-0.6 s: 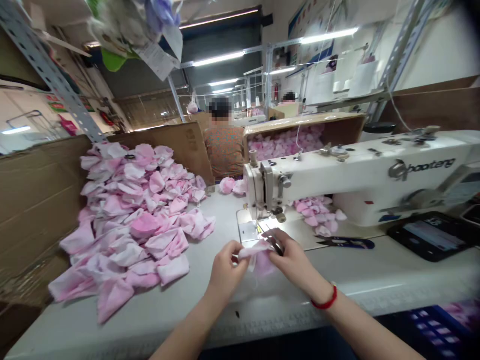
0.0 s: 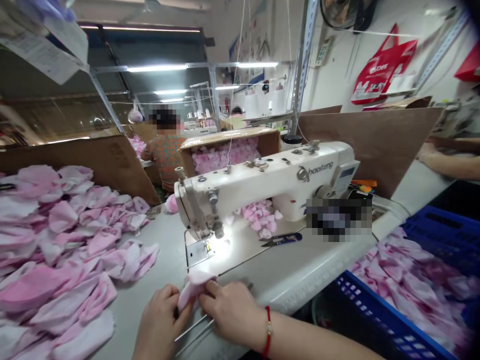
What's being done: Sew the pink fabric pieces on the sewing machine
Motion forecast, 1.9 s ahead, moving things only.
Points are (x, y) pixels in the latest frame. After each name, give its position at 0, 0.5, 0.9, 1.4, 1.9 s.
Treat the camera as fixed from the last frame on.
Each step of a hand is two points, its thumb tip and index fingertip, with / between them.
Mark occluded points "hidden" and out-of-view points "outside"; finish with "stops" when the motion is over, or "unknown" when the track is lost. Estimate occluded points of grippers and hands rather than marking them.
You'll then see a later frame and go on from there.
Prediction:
pink fabric piece: (193, 287) (212, 267) (206, 277) (201, 289) (200, 290)
pale pink fabric piece: (86, 337) (86, 337) (86, 337) outside (133, 336)
left hand: (191, 299)/(185, 311) (205, 263)/(205, 266) (205, 272)/(206, 260) outside/(59, 354) outside
right hand: (208, 315)/(205, 306) (211, 315)/(205, 291) (215, 314)/(206, 298) (219, 314)/(209, 303) (218, 314)/(208, 304)

